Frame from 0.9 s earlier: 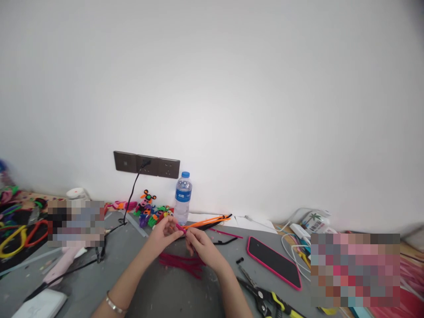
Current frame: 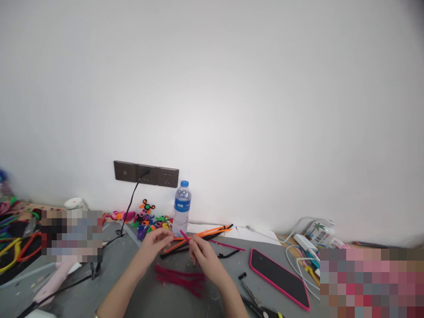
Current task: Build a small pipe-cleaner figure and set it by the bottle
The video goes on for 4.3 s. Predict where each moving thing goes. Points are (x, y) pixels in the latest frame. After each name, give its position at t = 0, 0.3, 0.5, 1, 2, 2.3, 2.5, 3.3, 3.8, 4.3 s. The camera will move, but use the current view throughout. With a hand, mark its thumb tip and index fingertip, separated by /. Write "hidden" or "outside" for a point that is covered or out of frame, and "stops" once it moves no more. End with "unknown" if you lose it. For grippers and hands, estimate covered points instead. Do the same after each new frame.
magenta pipe cleaner: (188, 242) (184, 245) (183, 246) (183, 246) (189, 241) (194, 234) (199, 232) (201, 240) (198, 241) (183, 266)
left hand: (176, 236)/(175, 238) (179, 237)/(180, 239) (180, 239)/(178, 241) (181, 241)/(178, 238) (173, 230)/(169, 234) (177, 235)/(173, 240) (180, 236)/(176, 242) (186, 248)/(178, 253) (180, 262)/(184, 246) (191, 252)/(193, 271)
right hand: (190, 239)/(194, 255) (185, 243)/(189, 259) (184, 244)/(188, 258) (182, 246)/(189, 267) (186, 244)/(185, 238) (203, 232)/(199, 226) (202, 234)/(197, 227) (216, 229)/(215, 234) (217, 231)/(216, 237) (196, 245)/(192, 252)

